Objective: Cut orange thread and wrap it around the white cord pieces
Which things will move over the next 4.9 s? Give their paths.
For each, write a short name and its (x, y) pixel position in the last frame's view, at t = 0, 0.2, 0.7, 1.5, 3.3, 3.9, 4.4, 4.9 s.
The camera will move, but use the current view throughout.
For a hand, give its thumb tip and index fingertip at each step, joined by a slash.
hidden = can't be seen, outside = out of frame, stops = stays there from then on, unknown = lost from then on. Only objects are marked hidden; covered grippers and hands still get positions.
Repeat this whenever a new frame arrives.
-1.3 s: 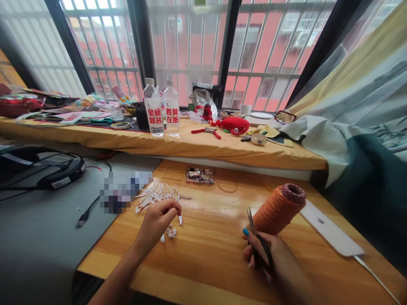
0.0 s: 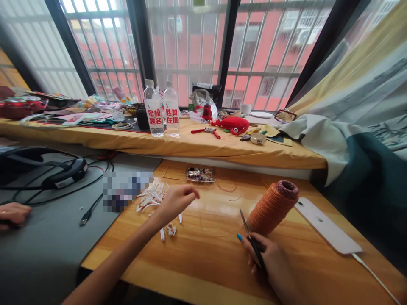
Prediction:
black-handled scissors: (253, 242) (253, 244) (251, 248) (250, 247) hidden hidden (282, 265) (271, 254)
left hand: (194, 194)/(199, 199) (224, 174)/(228, 177) (228, 172)/(234, 172) (228, 176)/(225, 173) (232, 247)/(246, 254) (206, 230)/(212, 235) (181, 225)/(185, 229) (178, 220)/(180, 223)

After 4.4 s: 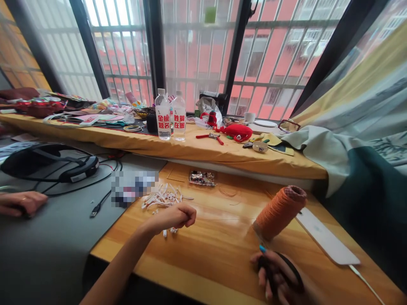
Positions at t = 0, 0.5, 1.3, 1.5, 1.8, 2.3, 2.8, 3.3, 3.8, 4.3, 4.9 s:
black-handled scissors: (275, 267) (265, 256) (257, 244) (257, 245) (255, 247) (256, 249) (255, 249) (254, 248) (327, 249) (283, 242) (278, 264)
spool of orange thread: (280, 213) (280, 213) (280, 213) (280, 213) (280, 213) (280, 213) (280, 213) (280, 213) (280, 213) (266, 213) (256, 201)
left hand: (182, 222)/(186, 227) (180, 218)/(181, 221) (213, 182)/(219, 186) (228, 177)/(227, 176) (226, 186)/(225, 183) (234, 181)/(233, 177) (235, 179)/(235, 175) (230, 181)/(232, 182) (249, 217)/(261, 209) (236, 222)/(242, 226) (198, 225)/(207, 233)
right hand: (258, 243)/(254, 263) (252, 239)/(250, 261) (240, 238)/(248, 253) (241, 240)/(247, 255) (240, 242)/(245, 256) (240, 245)/(244, 254) (238, 247)/(244, 256) (239, 244)/(243, 253) (296, 230)/(311, 221) (263, 232)/(262, 218) (262, 254)/(262, 255)

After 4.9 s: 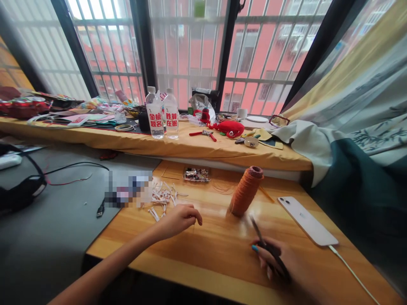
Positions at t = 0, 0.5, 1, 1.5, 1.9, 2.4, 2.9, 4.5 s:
black-handled scissors: (267, 249) (256, 235) (253, 252) (237, 232) (232, 217) (229, 222) (233, 231) (275, 218)
spool of orange thread: (246, 191) (246, 191) (246, 191) (246, 191) (246, 191) (246, 191) (246, 191) (250, 203)
left hand: (193, 218)/(202, 226) (183, 224)/(192, 228) (171, 220)/(174, 222) (166, 223)/(169, 225) (164, 225)/(169, 227) (175, 206)/(177, 209) (219, 180)/(220, 182) (232, 222)/(235, 226)
right hand: (252, 241)/(253, 243) (239, 224)/(239, 236) (238, 251)/(245, 269) (219, 231)/(233, 246) (217, 215)/(228, 231) (218, 220)/(228, 230) (221, 231)/(225, 236) (263, 212)/(255, 198)

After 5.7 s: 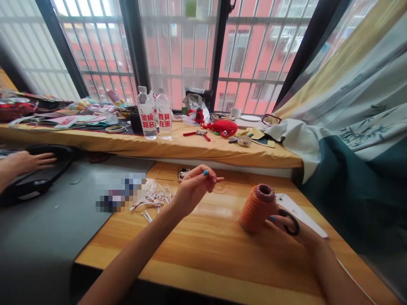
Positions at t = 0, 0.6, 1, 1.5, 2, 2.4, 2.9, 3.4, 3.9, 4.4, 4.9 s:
black-handled scissors: hidden (257, 236) (251, 226) (225, 229) (226, 235) (216, 231) (215, 225) (217, 228) (219, 224) (220, 225) (226, 204)
spool of orange thread: hidden (236, 255) (220, 243) (212, 248) (208, 261) (213, 260) (214, 257) (222, 265) stops
cut piece of orange thread: hidden hidden hidden hidden hidden hidden (201, 210) (215, 183) (221, 179) (217, 178) hidden
left hand: (209, 172)/(211, 176) (228, 203)/(234, 204) (197, 244)/(187, 247) (173, 222)/(172, 228) (181, 195)/(180, 201) (183, 197)/(181, 203) (195, 194)/(194, 199) (208, 176)/(209, 179) (217, 173)/(222, 170) (208, 172)/(214, 174) (190, 216)/(188, 216)

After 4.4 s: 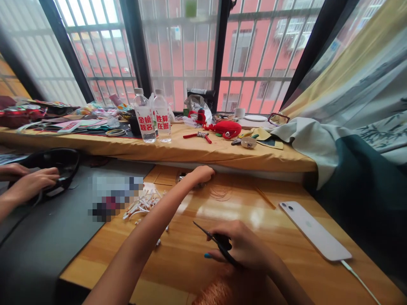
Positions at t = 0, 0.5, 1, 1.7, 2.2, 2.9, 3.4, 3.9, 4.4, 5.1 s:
black-handled scissors: (218, 241) (226, 215) (227, 220) (200, 225) (211, 227) (207, 222) (221, 210) (209, 220) (207, 221) (206, 225)
spool of orange thread: (218, 294) (218, 294) (214, 271) (200, 220) (194, 232) (204, 229) (204, 230) (192, 224) (200, 236) (198, 240)
left hand: (208, 177)/(215, 179) (184, 229)/(183, 228) (190, 248)/(185, 256) (170, 203)/(169, 212) (179, 184)/(183, 191) (184, 201)/(186, 199) (184, 199)/(186, 196) (172, 160)/(176, 161) (157, 145)/(165, 148) (159, 142)/(166, 143)
right hand: (208, 258)/(209, 247) (217, 211)/(223, 220) (211, 220)/(211, 205) (207, 237)/(198, 210) (213, 221)/(203, 216) (209, 238)/(206, 201) (210, 209)/(215, 191) (199, 231)/(195, 203) (200, 232)/(194, 211) (197, 237)/(193, 208)

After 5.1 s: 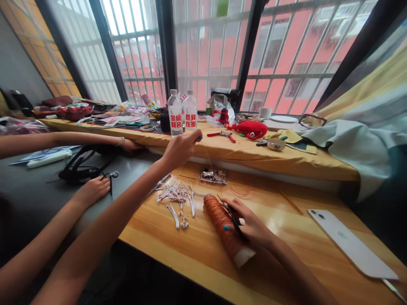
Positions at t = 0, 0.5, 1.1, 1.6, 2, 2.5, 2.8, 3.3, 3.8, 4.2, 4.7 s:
black-handled scissors: (233, 217) (229, 218) (232, 221) (233, 223) (233, 222) (260, 205) (256, 211) (242, 214) (249, 211) (255, 218) (246, 215)
spool of orange thread: (226, 229) (223, 230) (222, 228) (225, 231) (225, 230) (219, 241) (228, 232) (230, 224) (232, 221) (225, 216) (223, 213)
cut piece of orange thread: (210, 163) (212, 161) (233, 159) (249, 181) (246, 175) hidden hidden hidden hidden hidden hidden
left hand: (196, 139)/(201, 140) (201, 138)/(206, 140) (229, 138)/(233, 141) (246, 174)/(245, 177) (237, 168)/(240, 169) (197, 223)/(216, 210) (213, 236)/(213, 220) (225, 228)/(227, 212) (222, 214)/(222, 217) (222, 190)/(222, 193) (219, 184)/(218, 189)
right hand: (225, 226)/(220, 201) (221, 228)/(218, 204) (223, 227)/(218, 218) (226, 231)/(224, 221) (227, 230)/(225, 222) (246, 201)/(243, 192) (244, 212)/(237, 196) (232, 213)/(231, 200) (238, 208)/(239, 196) (247, 222)/(242, 198) (244, 229)/(235, 205)

